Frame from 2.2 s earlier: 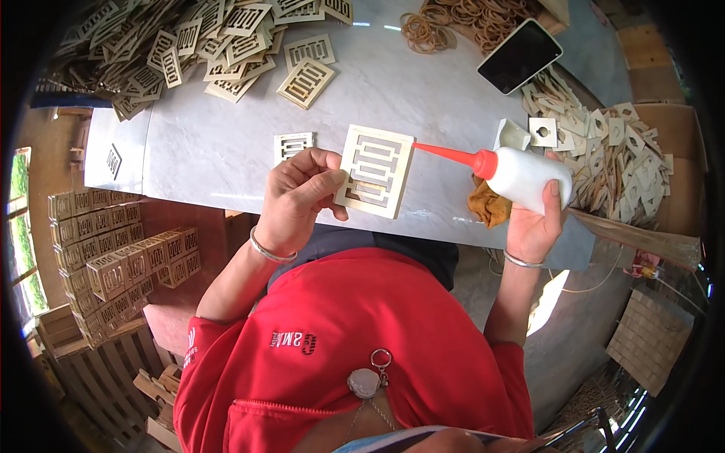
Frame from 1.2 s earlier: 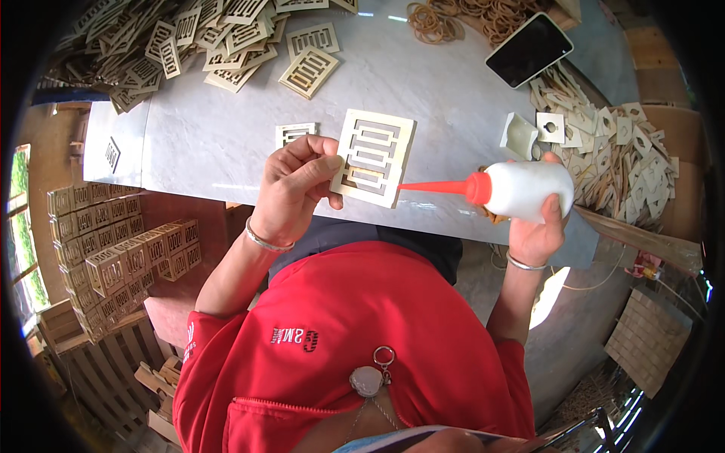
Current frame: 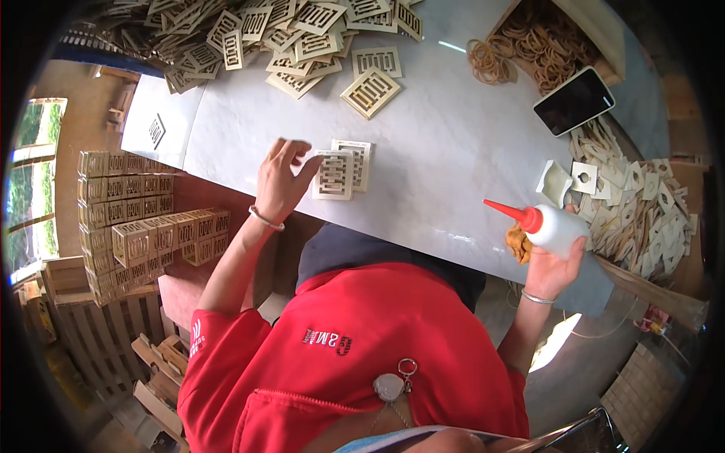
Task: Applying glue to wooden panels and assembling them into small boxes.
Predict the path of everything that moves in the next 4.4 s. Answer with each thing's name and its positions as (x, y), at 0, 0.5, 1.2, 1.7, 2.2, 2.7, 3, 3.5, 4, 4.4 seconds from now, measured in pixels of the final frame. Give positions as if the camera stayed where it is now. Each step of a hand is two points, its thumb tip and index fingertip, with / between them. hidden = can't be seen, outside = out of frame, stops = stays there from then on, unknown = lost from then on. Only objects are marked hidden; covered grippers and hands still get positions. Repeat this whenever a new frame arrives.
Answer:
white glue bottle with red nozzle: (551, 228) (536, 233) (548, 233) (543, 230) (540, 229) (554, 242) (557, 239) (551, 238) (544, 256) (553, 256)
slotted wooden panel: (370, 92) (373, 98) (394, 156) (427, 220) (424, 224) (422, 223) (423, 223) (425, 222) (420, 212) (342, 175)
left hand: (320, 159)/(312, 148) (360, 103)/(389, 101) (379, 142)/(373, 142) (421, 205)/(416, 200) (418, 208)/(414, 204) (412, 204)/(415, 204) (408, 198)/(416, 198) (406, 195)/(414, 198) (399, 183)/(409, 188) (324, 160)/(328, 157)
right hand: (585, 240)/(572, 209) (569, 246)/(566, 219) (575, 251)/(576, 219) (572, 255)/(588, 205) (567, 256)/(587, 199) (578, 267)/(599, 218) (585, 261)/(593, 220) (582, 253)/(585, 216) (575, 271)/(579, 217) (586, 276)/(577, 223)

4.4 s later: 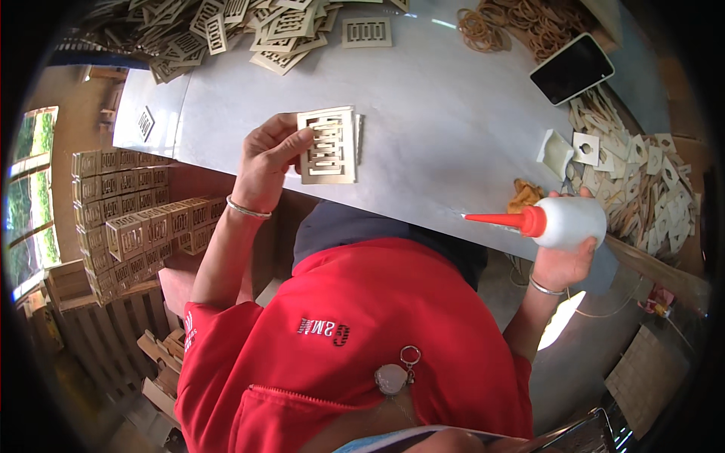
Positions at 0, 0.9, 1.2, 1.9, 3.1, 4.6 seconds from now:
slotted wooden panel: (326, 145) (305, 156) stops
slotted wooden panel: (367, 32) (367, 32) (387, 17) (438, 119) (422, 192) (448, 198)
left hand: (306, 131)/(311, 128) (389, 46)/(367, 30) (375, 39)/(364, 30) (415, 128)/(413, 91) (398, 183)/(398, 175) (417, 192)/(414, 180)
right hand: (593, 242)/(580, 187) (586, 227)/(576, 184) (586, 229)/(576, 189) (594, 236)/(589, 196) (588, 231)/(586, 190) (584, 238)/(603, 203)

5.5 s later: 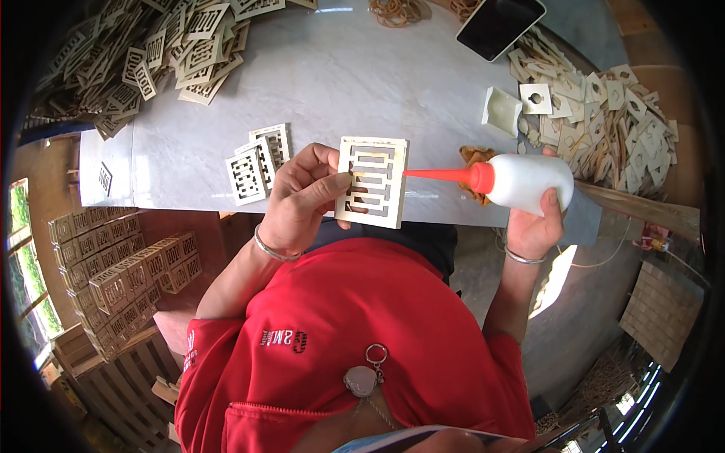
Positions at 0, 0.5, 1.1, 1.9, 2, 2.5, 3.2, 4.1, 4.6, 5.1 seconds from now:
white glue bottle with red nozzle: (515, 181) (514, 199) (545, 173) (539, 162) stops
slotted wooden panel: (372, 181) (370, 170) (357, 165) (360, 171) stops
square wooden panel with round hole: (536, 99) (536, 99) (536, 99) (536, 99) (537, 97) (527, 105) (387, 159) (366, 140) (357, 137) (356, 142)
left hand: (342, 173)/(346, 167) (341, 163)/(344, 157) (337, 163)/(338, 158) (345, 169)/(343, 161) (345, 173)/(343, 162) (344, 178)/(336, 158) (362, 188)/(353, 156) (349, 206)/(356, 191) (347, 206)/(356, 192) (344, 204)/(351, 189)
right hand: (553, 190)/(549, 150) (551, 210)/(543, 154) (573, 191)/(558, 175) (543, 113)/(535, 96) (540, 113)/(535, 99) (530, 116)/(528, 103) (417, 148)/(409, 124) (391, 143)/(394, 134) (383, 138)/(386, 129) (383, 143)/(387, 141)

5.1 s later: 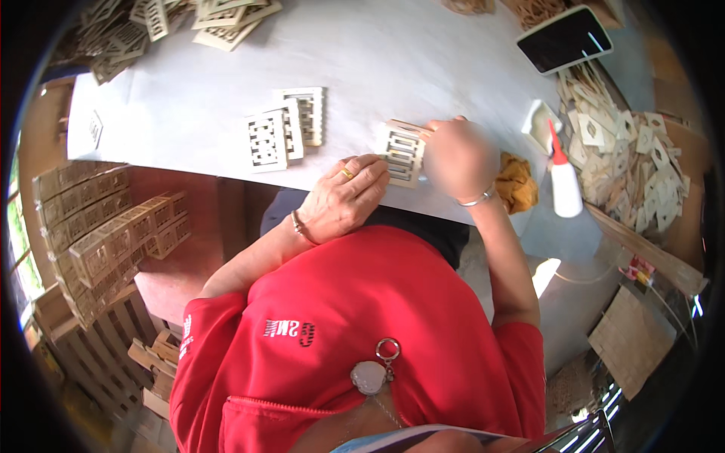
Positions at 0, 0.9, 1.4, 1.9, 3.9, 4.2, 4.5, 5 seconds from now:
slotted wooden panel: (289, 128) (289, 128) (289, 128) (289, 128) (478, 186) (455, 167) (445, 167) (437, 165)
slotted wooden panel: (266, 140) (266, 142) (358, 148) (366, 149) hidden (383, 168) stops
square wooden panel with round hole: (409, 127) (413, 123) (405, 123) (405, 122) hidden (422, 131) stops
left hand: (372, 187)/(384, 173) (252, 143)/(245, 153) (348, 141)/(335, 148) (358, 143)/(344, 149) (444, 211)/(479, 132) (417, 123)/(395, 87) (415, 122)/(404, 105) (415, 124)/(409, 110)
right hand: (427, 132)/(433, 131) (426, 126)/(434, 127) (419, 128)/(430, 131) (415, 128)/(427, 129) (462, 209)/(450, 196) (442, 185)/(442, 184) (434, 185)/(437, 185) (421, 187)/(426, 180)

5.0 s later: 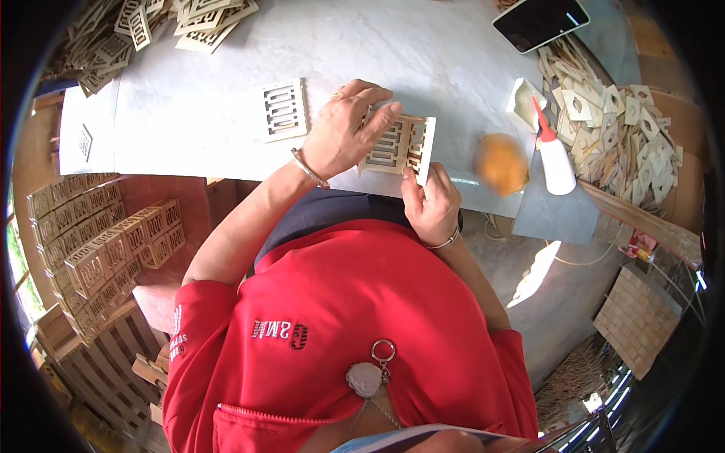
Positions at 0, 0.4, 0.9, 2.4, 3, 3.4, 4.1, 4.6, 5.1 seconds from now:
slotted wooden panel: (284, 109) (284, 109) (284, 109) (284, 109) (281, 110) (298, 92) (424, 138) (397, 145) (395, 146)
square wooden panel with round hole: (406, 118) hidden hidden hidden (387, 119) (387, 119) (387, 119) hidden hidden
left hand: (394, 110)/(388, 97) (397, 113)/(390, 101) (399, 115)/(392, 99) (401, 122)/(395, 100) (295, 129)/(285, 61) (310, 129)/(284, 52) (350, 133)/(341, 89) (367, 157)/(358, 132) unknown
right hand: (407, 174)/(411, 167) (406, 173)/(411, 172) (409, 175)/(415, 171) (405, 176)/(411, 171) (450, 200)/(468, 168) (453, 185)/(473, 146) (435, 185)/(455, 110) (422, 181)/(413, 120) (419, 180)/(410, 121)

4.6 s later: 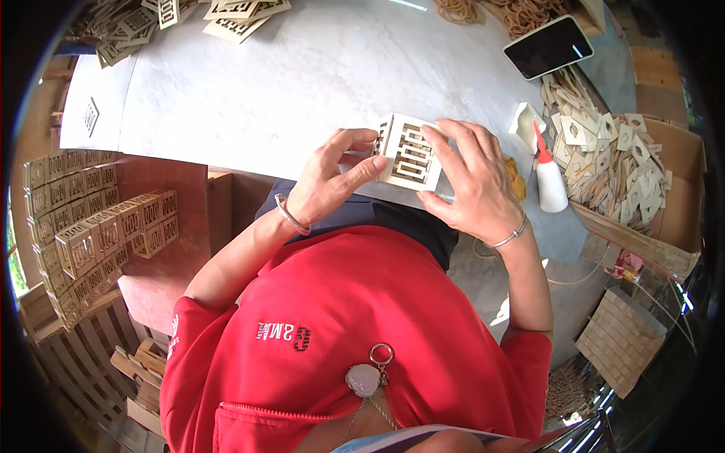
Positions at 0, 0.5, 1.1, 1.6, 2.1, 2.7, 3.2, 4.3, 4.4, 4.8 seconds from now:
slotted wooden panel: (412, 153) (409, 154) (408, 153) (403, 169) (400, 179) (413, 115) (410, 116) (412, 114) stops
right hand: (430, 188)/(430, 131) (428, 188)/(427, 132) (424, 186)/(446, 126) (425, 181)/(421, 161) (429, 186)/(419, 171) (452, 112)/(429, 118) (453, 141)/(443, 120) (418, 169)/(433, 111) (416, 169)/(431, 114) (420, 163)/(436, 108)

